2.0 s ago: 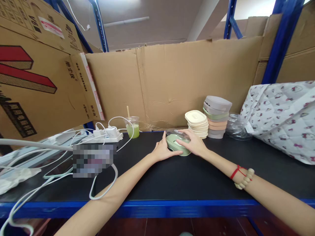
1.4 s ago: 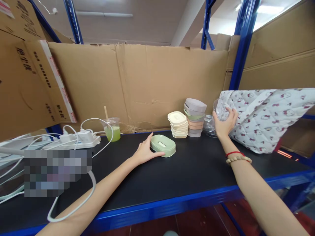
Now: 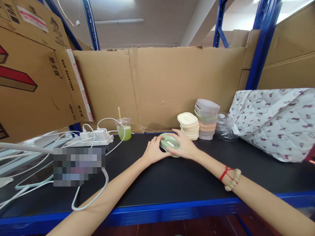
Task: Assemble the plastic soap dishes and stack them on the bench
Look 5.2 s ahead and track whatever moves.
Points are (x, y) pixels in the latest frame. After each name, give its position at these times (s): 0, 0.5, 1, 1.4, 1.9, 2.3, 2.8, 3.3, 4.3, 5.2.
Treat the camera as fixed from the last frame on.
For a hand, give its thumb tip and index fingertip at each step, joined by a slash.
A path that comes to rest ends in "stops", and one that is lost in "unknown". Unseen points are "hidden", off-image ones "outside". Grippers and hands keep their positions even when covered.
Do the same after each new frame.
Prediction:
green soap dish body: (170, 144) (170, 143) (173, 136) (173, 129) (213, 93) (204, 102) (206, 104) (200, 108) (194, 118) (191, 125)
cream soap dish tray: hidden hidden (170, 147) (171, 149) (172, 148) (170, 146) (170, 143) (172, 147) (168, 145) (164, 145)
gray soap dish body: (208, 106) (208, 106) (208, 106) (208, 106) (208, 106) (208, 106) (201, 109) (196, 113) (191, 124) (189, 127)
left hand: (171, 153)/(165, 140) (173, 152)/(162, 133) (172, 153)/(158, 133) (173, 156)/(163, 137) (173, 156)/(167, 142) (173, 153)/(166, 143) (170, 147)/(165, 141) (172, 152)/(166, 144) (170, 150)/(164, 140) (157, 139)/(144, 136)
right hand: (168, 146)/(166, 136) (167, 146)/(169, 139) (174, 135)/(174, 137) (174, 142)/(174, 136) (211, 94)/(210, 97) (207, 98)/(205, 100) (199, 109)/(205, 104) (194, 116)/(200, 110) (192, 131)/(192, 123) (190, 136)/(189, 129)

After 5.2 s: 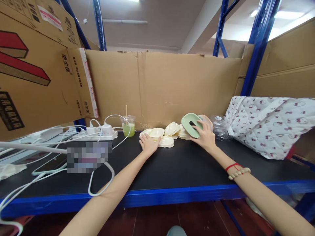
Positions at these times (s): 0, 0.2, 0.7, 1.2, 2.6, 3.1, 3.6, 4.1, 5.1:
green soap dish body: (191, 125) (197, 122) (190, 128) (191, 136) (184, 139) (194, 127) (168, 133) (153, 122) (155, 125)
gray soap dish body: (191, 126) (191, 126) hidden hidden hidden (184, 141) (184, 141) (172, 138) (214, 121)
stack of pastel soap dish bodies: (203, 126) (204, 129) (203, 125) (204, 127) (200, 137) stops
left hand: (160, 136)/(147, 133) (161, 136)/(153, 131) (166, 141)/(166, 135) (166, 143)/(166, 137) (179, 154)/(174, 130) (178, 149)/(173, 134) (160, 127)/(161, 124) (143, 121)/(148, 124) (145, 124)/(148, 125)
right hand: (190, 134)/(190, 128) (192, 131)/(195, 126) (188, 137)/(189, 131) (191, 133)/(195, 121) (187, 130)/(182, 129) (204, 124)/(200, 118) (180, 131)/(175, 127) (177, 142)/(172, 135) (198, 125)/(199, 121)

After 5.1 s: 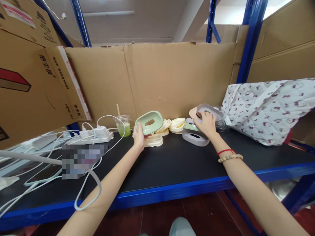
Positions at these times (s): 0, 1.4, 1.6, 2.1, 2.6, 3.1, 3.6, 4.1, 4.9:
green soap dish body: (149, 123) (143, 119) (139, 118) (128, 116) (154, 129) (156, 134) (160, 130) (162, 134) (163, 147)
cream soap dish tray: (154, 141) (148, 142) (150, 143) (158, 123) (163, 120) (165, 129) (159, 131) (160, 134) (165, 144)
left hand: (139, 122)/(143, 123) (134, 121)/(141, 121) (131, 119)/(140, 120) (126, 121)/(135, 118) (148, 120)/(154, 122) (156, 124)/(151, 123) (159, 126)/(158, 128) (160, 124)/(158, 131) (158, 137)/(161, 134)
right hand: (194, 118)/(195, 114) (152, 152)/(148, 146) (154, 151)/(152, 149) (162, 129)/(160, 130) (161, 136)/(161, 143) (158, 135)/(162, 123) (161, 129)/(163, 125) (160, 128)/(160, 126) (191, 131)/(188, 122)

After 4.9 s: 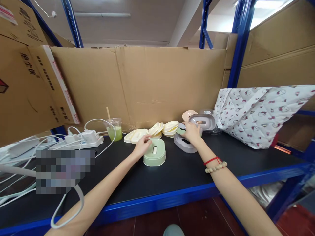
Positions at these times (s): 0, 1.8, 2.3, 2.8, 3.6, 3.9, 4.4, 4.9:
green soap dish body: (155, 152) (160, 154) (160, 154) (163, 148) (160, 152) (157, 154) (156, 153) (155, 153)
clear plastic lid: (209, 113) (209, 115) (199, 111) (185, 105) (160, 144) (158, 147) (155, 147) (154, 147)
left hand: (150, 141)/(153, 138) (161, 147)/(165, 143) (162, 147)/(165, 145) (158, 140)/(155, 144) (154, 138)/(157, 140) (157, 146)/(159, 138) (155, 157)/(160, 138) (151, 156)/(156, 139)
right hand: (184, 135)/(181, 126) (211, 119)/(214, 119) unknown

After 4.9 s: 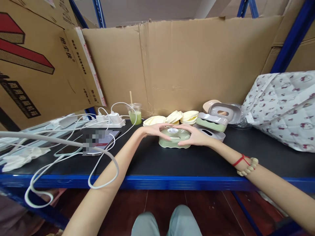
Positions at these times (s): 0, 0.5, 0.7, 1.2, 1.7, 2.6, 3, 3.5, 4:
green soap dish body: (175, 139) (176, 139) (175, 139) (175, 141) (179, 126) (170, 136) (159, 135) (136, 138) (136, 138)
clear plastic lid: (175, 133) (175, 133) (175, 133) (175, 134) (179, 122) (169, 132) (157, 131) (135, 134) (135, 134)
left hand: (171, 140)/(175, 126) (172, 139)/(176, 126) (172, 138)/(176, 126) (171, 139)/(176, 127) (172, 120)/(165, 113) (173, 117)/(171, 113) (179, 136)/(179, 130) (156, 134)/(161, 132) (166, 122)/(167, 123)
right hand: (177, 145)/(170, 127) (179, 144)/(172, 127) (180, 144)/(172, 127) (180, 145)/(172, 128) (178, 137)/(179, 118) (175, 132)/(172, 125) (188, 126)/(183, 121) (207, 119)/(205, 114) (202, 119)/(205, 112)

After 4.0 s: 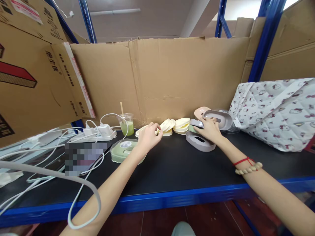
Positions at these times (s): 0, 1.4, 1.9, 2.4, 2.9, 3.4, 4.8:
gray soap dish body: (218, 119) (145, 115) (151, 117) (151, 119) (158, 127) (166, 134) (174, 146)
cream soap dish tray: (167, 125) (165, 126) (167, 120) (162, 117) (159, 127) (166, 135) (174, 143)
left hand: (158, 131)/(160, 132) (137, 112)/(146, 118) (143, 116)/(153, 119) (145, 117)/(150, 116) (157, 116)/(156, 119) (166, 125)/(163, 125) (169, 135)/(175, 136)
right hand: (194, 126)/(196, 119) (171, 132)/(161, 128) (169, 131)/(166, 134) (165, 125)/(162, 121) (160, 130)/(161, 126) (164, 123)/(164, 123) (218, 116)/(223, 113)

